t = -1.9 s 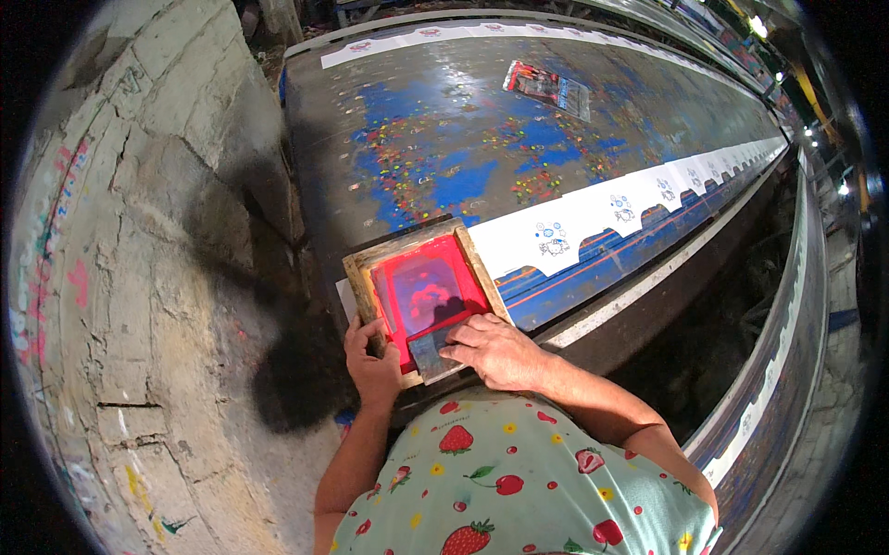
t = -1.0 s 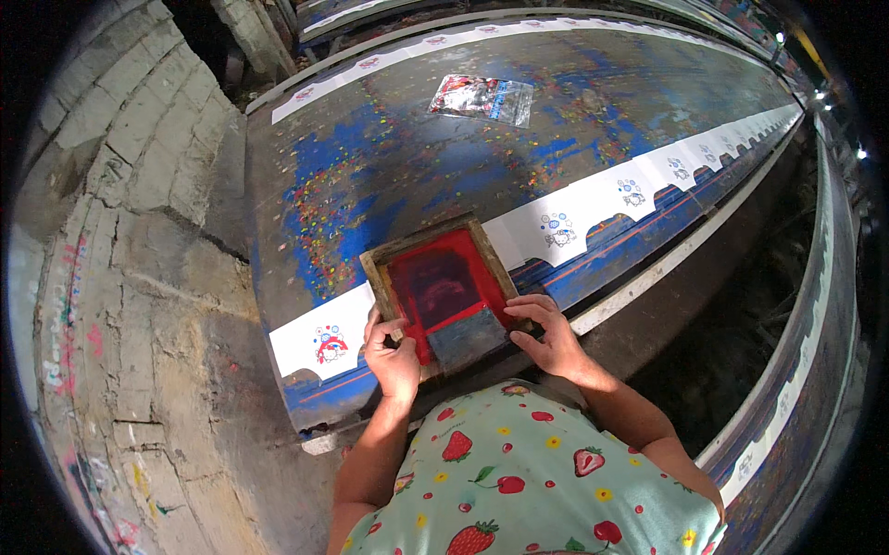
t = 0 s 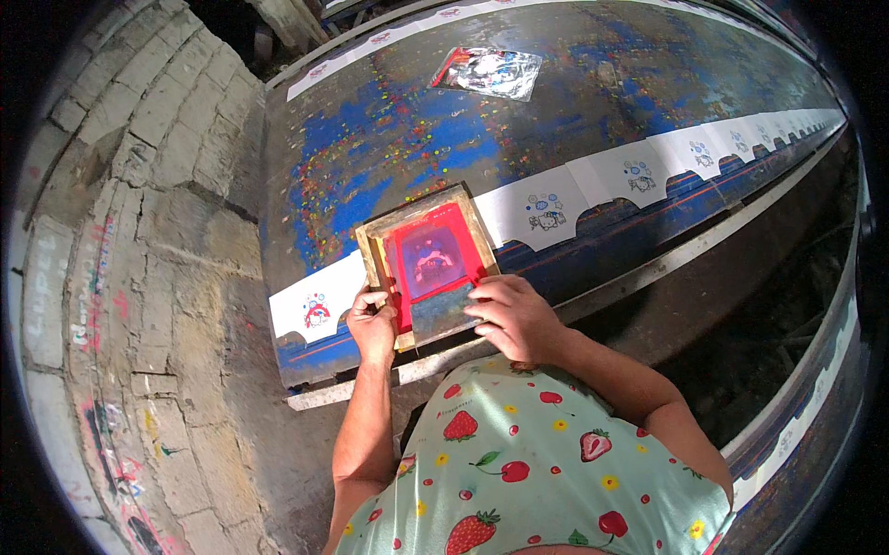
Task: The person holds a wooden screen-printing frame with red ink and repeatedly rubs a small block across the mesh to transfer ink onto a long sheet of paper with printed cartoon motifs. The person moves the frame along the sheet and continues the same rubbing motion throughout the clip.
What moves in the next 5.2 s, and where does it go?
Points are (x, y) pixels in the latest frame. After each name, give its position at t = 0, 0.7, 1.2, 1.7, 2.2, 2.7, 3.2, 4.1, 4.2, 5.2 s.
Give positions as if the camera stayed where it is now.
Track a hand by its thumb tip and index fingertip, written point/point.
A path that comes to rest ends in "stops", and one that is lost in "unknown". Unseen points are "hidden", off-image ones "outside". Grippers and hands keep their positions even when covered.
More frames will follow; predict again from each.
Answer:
wooden screen-printing frame with red ink: (432, 266) (439, 267) (448, 271) (441, 271) (432, 263) (528, 222) (543, 220) (539, 232) (539, 231) (545, 227)
small gray squeegee block: (444, 315) (446, 307) (429, 227) (443, 306) (451, 316) (552, 273) (560, 271) (560, 272) (559, 271) (541, 219)
left hand: (391, 311)/(386, 295) (403, 306)/(402, 301) (409, 309)/(406, 301) (406, 309)/(399, 288) (401, 315)/(398, 298) (488, 277)/(486, 260) (490, 277)/(486, 257) (497, 281)/(498, 269) (498, 280)/(500, 268) (502, 258)/(500, 243)
right hand: (484, 331)/(472, 311) (475, 308)/(450, 298) (451, 229)/(432, 222) (473, 317)/(447, 304) (485, 316)/(479, 289) (594, 269)/(593, 242) (615, 270)/(611, 240) (583, 291)/(566, 271) (583, 288)/(565, 270) (567, 225)/(547, 216)

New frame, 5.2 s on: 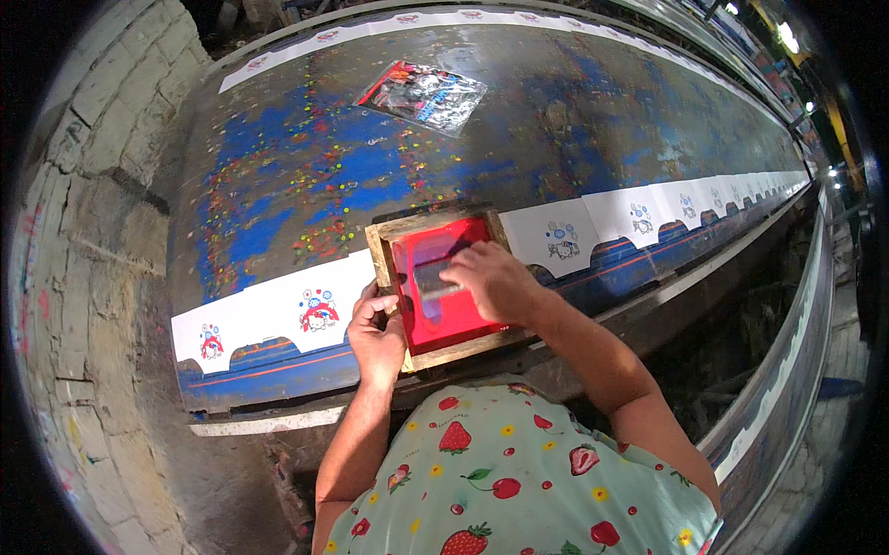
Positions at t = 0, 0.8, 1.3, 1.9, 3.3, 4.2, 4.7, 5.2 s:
wooden screen-printing frame with red ink: (447, 284) (468, 270) (550, 248) (538, 253) (549, 254) (616, 228) (634, 227) (618, 232)
small gray squeegee block: (443, 277) (485, 333) (566, 303) (579, 299) (566, 288) (631, 276) (646, 270) (656, 267)
left hand: (398, 312)/(395, 298) (413, 324)/(415, 307) (495, 297)/(499, 278) (500, 299)/(504, 281) (513, 298)/(522, 287) (575, 268)/(584, 257) (591, 265)/(597, 252) (593, 265)/(599, 253)
right hand: (471, 287)/(449, 275) (534, 324)/(534, 297) (609, 302)/(611, 277) (603, 319)/(602, 298) (584, 300)/(570, 285) (660, 275)/(662, 257) (680, 272)/(681, 254) (667, 289)/(666, 271)

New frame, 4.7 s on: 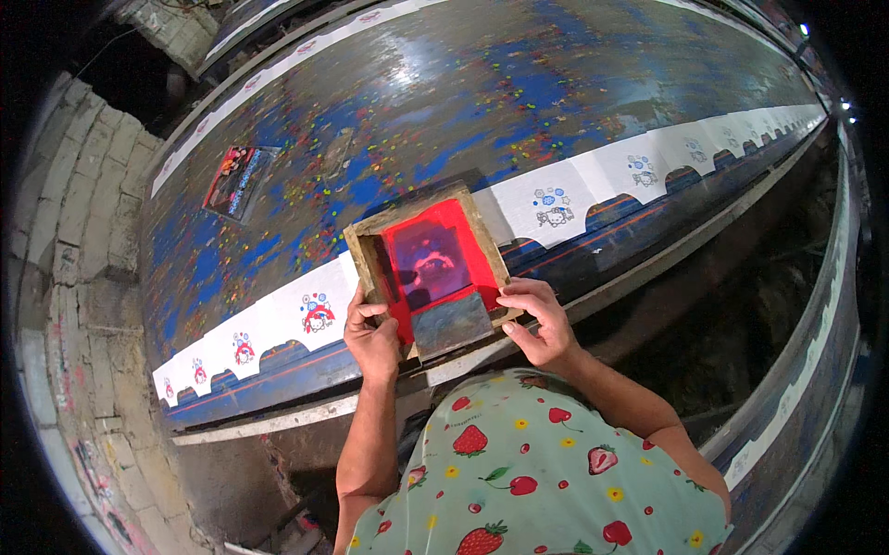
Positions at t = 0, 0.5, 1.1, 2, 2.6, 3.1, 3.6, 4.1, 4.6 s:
wooden screen-printing frame with red ink: (429, 271) (434, 270) (441, 269) (439, 268) (492, 239) (548, 218) (549, 217) (542, 221) (550, 223)
small gray squeegee block: (451, 325) (448, 327) (431, 250) (447, 326) (521, 294) (573, 271) (573, 271) (570, 267) (536, 181)
left hand: (391, 319)/(383, 309) (393, 318)/(387, 309) (396, 308)/(394, 302) (404, 318)/(402, 306) (452, 294)/(451, 282) (500, 271)/(499, 258) (501, 276)/(502, 262) (508, 272)/(508, 262) (514, 270)/(516, 259)
right hand: (507, 325)/(502, 301) (478, 352)/(463, 332) (458, 248)/(441, 239) (474, 342)/(452, 324) (568, 286)/(567, 259) (622, 264)/(618, 239) (621, 272)/(619, 251) (593, 274)/(582, 262) (561, 182)/(542, 174)

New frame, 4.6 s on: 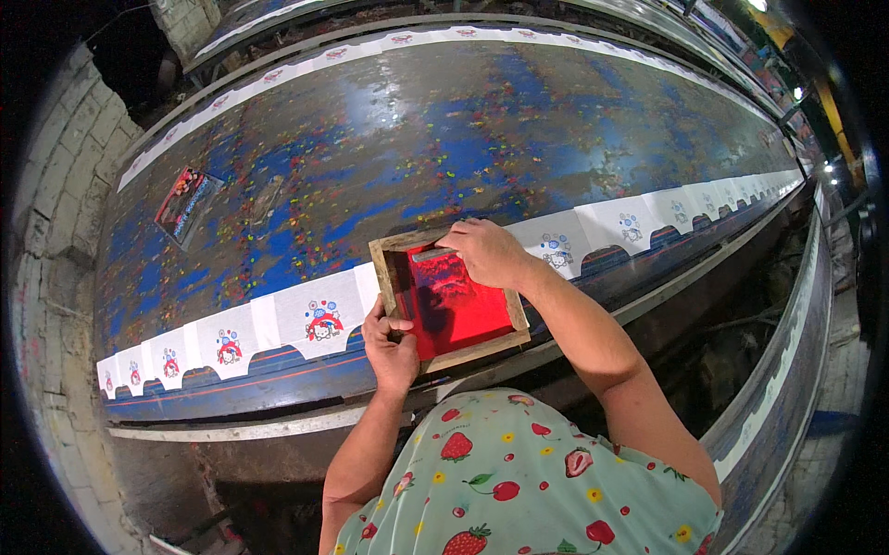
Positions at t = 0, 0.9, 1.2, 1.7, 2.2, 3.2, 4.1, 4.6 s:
wooden screen-printing frame with red ink: (449, 296) (446, 295) (449, 291) (538, 261) (551, 260) (538, 264) (551, 265) (549, 260)
small gray squeegee block: (438, 254) (457, 345) (468, 345) (555, 310) (565, 305) (568, 302) (544, 228) (560, 297)
left hand: (408, 336)/(408, 328) (406, 338)/(406, 330) (405, 335)/(406, 326) (494, 304)/(497, 293) (501, 301)/(504, 290) (501, 300)/(504, 294) (505, 289)/(507, 280) (507, 290)/(511, 282)
right hand: (463, 257)/(444, 248) (474, 372)/(461, 349) (514, 341)/(517, 317) (592, 313)/(594, 291) (609, 311)/(609, 289) (584, 336)/(583, 313) (565, 234)/(549, 224) (581, 308)/(564, 294)

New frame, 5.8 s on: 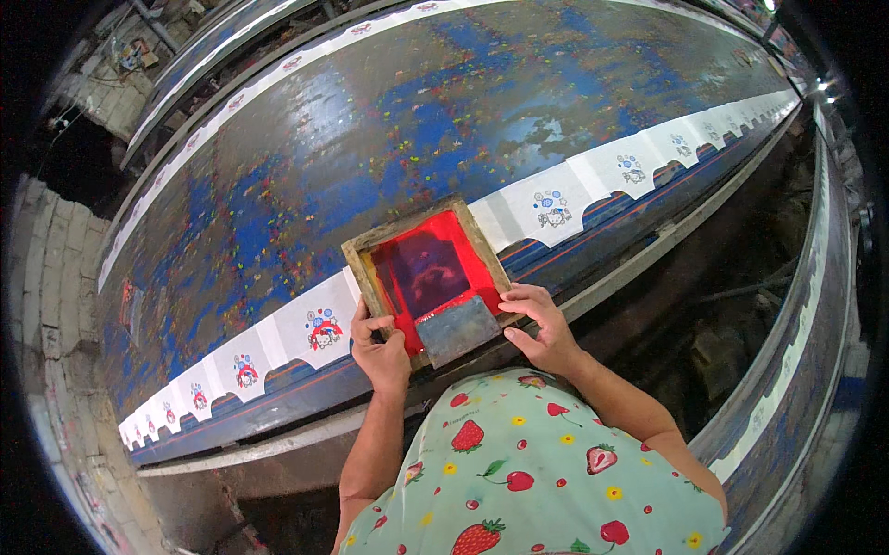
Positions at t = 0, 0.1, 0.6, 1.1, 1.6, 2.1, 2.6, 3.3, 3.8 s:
wooden screen-printing frame with red ink: (428, 279) (428, 279) (429, 280) (434, 279) (443, 278) (442, 281) (439, 281) (506, 235) (548, 219)
small gray squeegee block: (458, 330) (458, 329) (458, 331) (453, 331) (444, 286) (431, 265) (455, 330) (537, 286) (573, 264)
left hand: (393, 331)/(387, 320) (394, 331)/(387, 321) (396, 333)/(388, 325) (399, 330)/(396, 324) (408, 327)/(405, 321) (411, 329)/(409, 322) (407, 329)/(406, 322) (466, 287)/(467, 278) (504, 272)/(502, 263)
right hand: (506, 332)/(501, 307) (510, 333)/(504, 308) (515, 332)/(509, 308) (476, 349)/(461, 333) (472, 277)/(450, 273) (462, 265)/(436, 259) (483, 342)/(458, 329) (578, 283)/(577, 258) (616, 266)/(614, 242)

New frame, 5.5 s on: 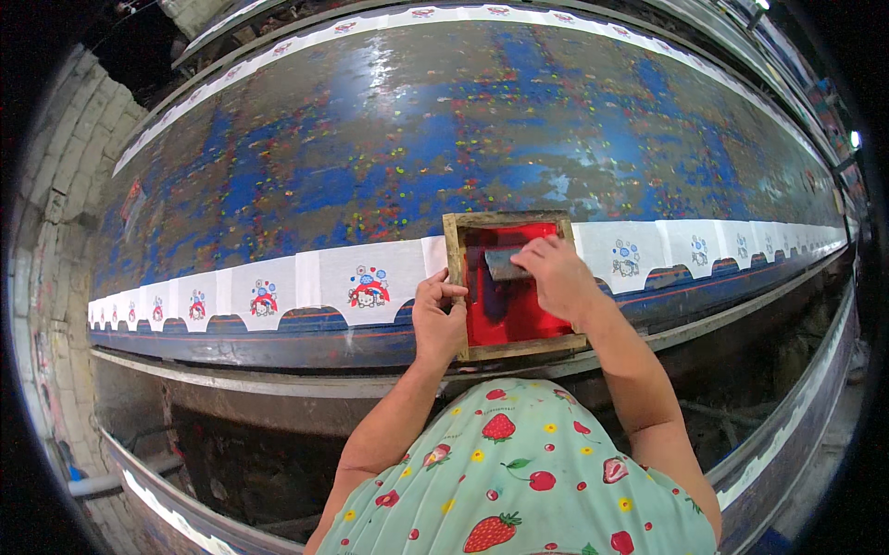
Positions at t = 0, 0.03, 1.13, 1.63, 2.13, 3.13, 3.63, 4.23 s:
wooden screen-printing frame with red ink: (514, 284) (515, 281) (528, 272) (613, 261) stops
small gray squeegee block: (511, 264) (511, 267) (532, 331) (617, 314) (621, 316) (625, 273) (621, 263) (627, 312)
left hand: (459, 299)/(461, 292) (459, 297)/(461, 291) (471, 306)/(476, 292) (557, 292)/(563, 278) (560, 298)/(561, 286) (568, 294)/(573, 286) (571, 288)/(576, 284) (571, 296)/(575, 274)
right hand: (540, 274)/(518, 259) (539, 281)/(518, 265) (577, 340)/(586, 317) (651, 327)/(660, 306) (661, 329)/(668, 309) (647, 275)/(635, 268) (640, 274)/(629, 262) (638, 336)/(638, 316)

